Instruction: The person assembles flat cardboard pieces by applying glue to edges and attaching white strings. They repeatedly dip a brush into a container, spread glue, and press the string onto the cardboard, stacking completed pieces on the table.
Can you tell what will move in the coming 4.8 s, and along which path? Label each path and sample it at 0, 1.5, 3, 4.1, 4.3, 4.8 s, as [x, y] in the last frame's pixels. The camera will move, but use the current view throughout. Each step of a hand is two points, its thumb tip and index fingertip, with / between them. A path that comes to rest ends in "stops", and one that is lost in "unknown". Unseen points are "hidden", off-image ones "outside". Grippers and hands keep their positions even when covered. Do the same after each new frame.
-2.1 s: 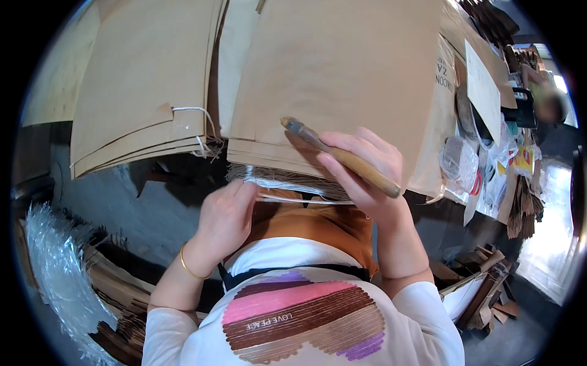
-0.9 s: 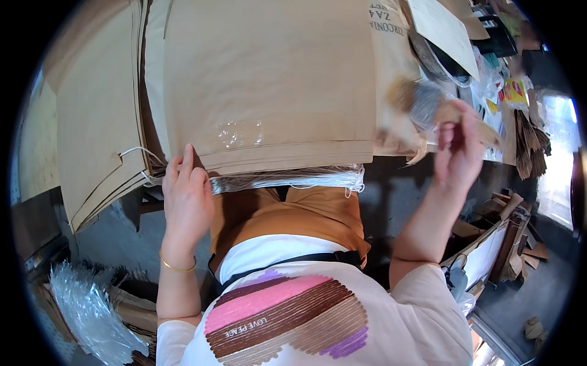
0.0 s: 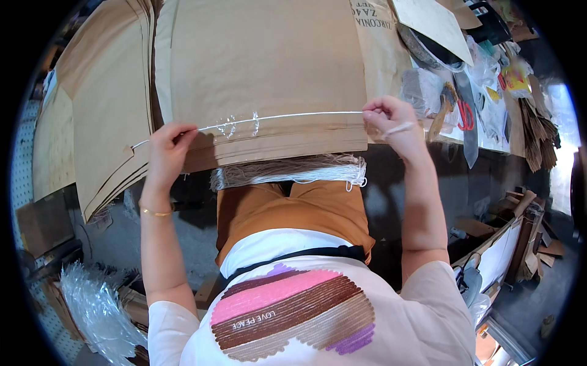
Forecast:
wooden-handled glue brush: [444, 108] [444, 108] [444, 108] [429, 126] [319, 126] [279, 115]
flat brown paper bag: [266, 55] [260, 55] [107, 100] [110, 87] stops
white string: [275, 116] [266, 119] [171, 143] [141, 165] stops
white string: hidden hidden hidden [293, 175] [283, 183] [254, 170]
left hand: [194, 132]/[191, 131] [257, 140]/[250, 101] [84, 197]/[89, 202] [267, 182]/[269, 182] [261, 189]/[260, 187] [211, 174]/[212, 161]
right hand: [364, 115]/[364, 114] [291, 121]/[303, 93] [156, 135]/[154, 123] [447, 114]/[444, 117] [322, 114]/[317, 110] [263, 111]/[272, 118]

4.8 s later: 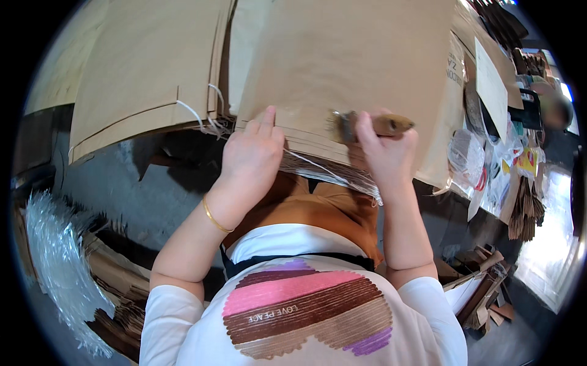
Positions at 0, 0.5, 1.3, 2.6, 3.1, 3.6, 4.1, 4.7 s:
wooden-handled glue brush: [369, 125] [425, 154] [476, 153] [478, 169] stops
flat brown paper bag: [349, 59] [349, 59] [349, 59] [349, 59] [358, 47] [355, 40] [355, 51] [372, 22]
white string: [314, 165] [321, 168] [315, 167] [358, 130] [360, 132] [346, 126] [343, 130] [358, 136]
left hand: [261, 150]/[269, 137] [259, 149]/[266, 140] [260, 144]/[258, 145] [266, 105]/[268, 98] [265, 116]/[277, 108] [270, 114]/[270, 104] [327, 162]/[333, 112] [262, 117]/[238, 77]
right hand: [361, 116]/[363, 126] [410, 131]/[410, 142] [491, 163]/[488, 150] [405, 156]/[411, 156] [403, 164]/[415, 164] [400, 144]/[401, 144] [332, 150]/[353, 116] [430, 162]/[437, 145]

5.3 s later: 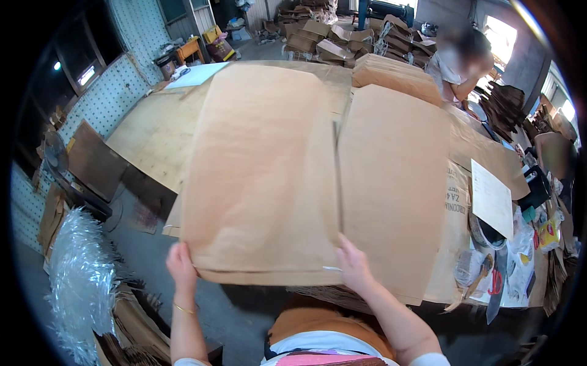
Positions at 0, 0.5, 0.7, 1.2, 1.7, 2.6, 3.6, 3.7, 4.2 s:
wooden-handled glue brush: [479, 277] [479, 277] [484, 267] [510, 254] [503, 233] [385, 288] [426, 284] [420, 278] [481, 276]
flat brown paper bag: [264, 169] [249, 164] stops
white string: [330, 268] [286, 257] [274, 250] stops
white string: hidden hidden hidden hidden hidden [346, 309] [351, 299] [355, 301] [360, 303]
left hand: [182, 243]/[186, 248] [171, 204]/[164, 198] [267, 270]/[262, 256] [300, 250]/[296, 227] [319, 305]/[320, 303] [308, 304]/[312, 303] [305, 286]/[306, 286] [307, 285]/[306, 286] [315, 294]/[312, 296]
right hand: [337, 249]/[339, 233] [327, 304]/[319, 287] [469, 278]/[470, 268] [510, 250]/[509, 250] [504, 225]/[501, 237] [378, 290]/[381, 278] [422, 280]/[423, 284] [422, 277]/[426, 280] [477, 286]/[479, 275]

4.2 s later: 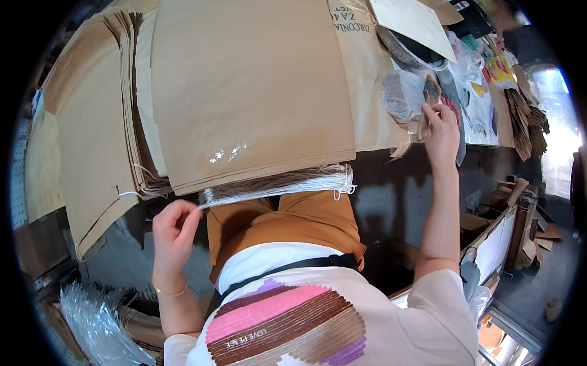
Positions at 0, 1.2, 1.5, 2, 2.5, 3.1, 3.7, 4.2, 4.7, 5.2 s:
wooden-handled glue brush: [427, 105] [428, 105] [428, 105] [428, 105] [428, 105] [428, 105] [428, 105] [428, 105] [428, 105] [458, 87]
flat brown paper bag: [248, 78] [248, 78] [245, 73] [240, 63] [242, 71] [239, 48] [239, 43] [80, 134] [89, 134] [89, 134]
white string: [261, 192] [267, 148] [263, 150] [248, 149] [245, 154] [254, 150] [275, 184] [153, 183] [129, 209] [129, 209]
left hand: [197, 212]/[196, 216] [179, 168]/[177, 161] [188, 179]/[194, 167] [190, 168]/[184, 161] [234, 187]/[200, 144] [203, 172]/[170, 149] [198, 188]/[200, 195] [72, 241]/[79, 244] [217, 212]/[213, 192] [256, 160]/[262, 137]
right hand: [427, 119]/[424, 104] [337, 150]/[356, 143] [329, 148]/[343, 134] [321, 132]/[325, 132] [271, 168]/[286, 125] [332, 142]/[347, 121] [363, 138]/[365, 124] [152, 164]/[145, 151] [364, 144]/[358, 131] [463, 83]/[463, 87]

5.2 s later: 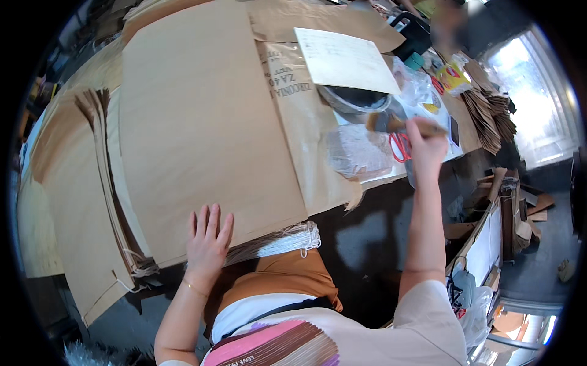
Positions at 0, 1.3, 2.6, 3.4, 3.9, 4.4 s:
wooden-handled glue brush: [404, 126] [226, 248] [285, 198] [371, 157] stops
flat brown paper bag: [204, 128] [204, 128] [204, 128] [204, 128] [204, 128] [207, 145]
white string: hidden [230, 272] [234, 268] [226, 283] [233, 223] [234, 225]
left hand: [227, 234]/[229, 215] [214, 293]/[214, 290] [182, 270]/[179, 272] [147, 295]/[146, 298] [166, 243]/[163, 240] [178, 253]/[182, 239]
right hand: [407, 121]/[408, 124] [229, 255]/[218, 239] [287, 187]/[292, 190] [308, 252]/[301, 249] [300, 199]/[303, 195] [293, 205]/[297, 201]

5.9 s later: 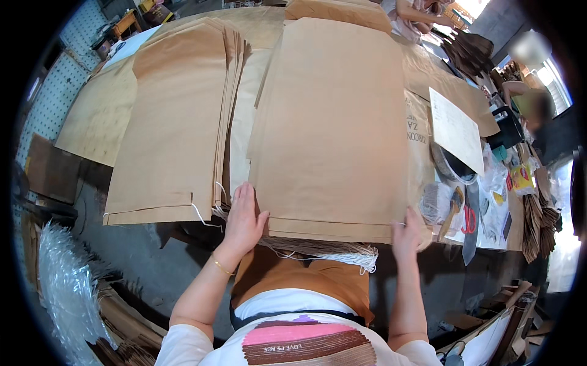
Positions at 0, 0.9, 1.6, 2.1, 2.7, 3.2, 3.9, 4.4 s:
wooden-handled glue brush: [451, 212] [451, 212] [451, 212] [452, 208] [394, 227] [306, 196] [319, 208] [382, 210]
flat brown paper bag: [332, 124] [259, 128] [175, 129] stops
white string: [330, 221] [268, 252] [208, 208] stops
white string: hidden hidden hidden hidden [301, 254] [298, 235] [292, 234] [307, 240]
left hand: [261, 212]/[248, 186] [188, 238]/[188, 244] [208, 232]/[204, 221] [299, 225]/[304, 192] [275, 252]/[277, 250] [260, 228]/[259, 222] [256, 228]/[256, 224] [254, 225]/[253, 226]
right hand: [396, 222]/[408, 208] [356, 218]/[357, 205] [317, 241]/[312, 214] [440, 223]/[439, 207] [410, 218]/[413, 214] [307, 194]/[311, 197] [311, 200]/[317, 201] [378, 205]/[382, 207]

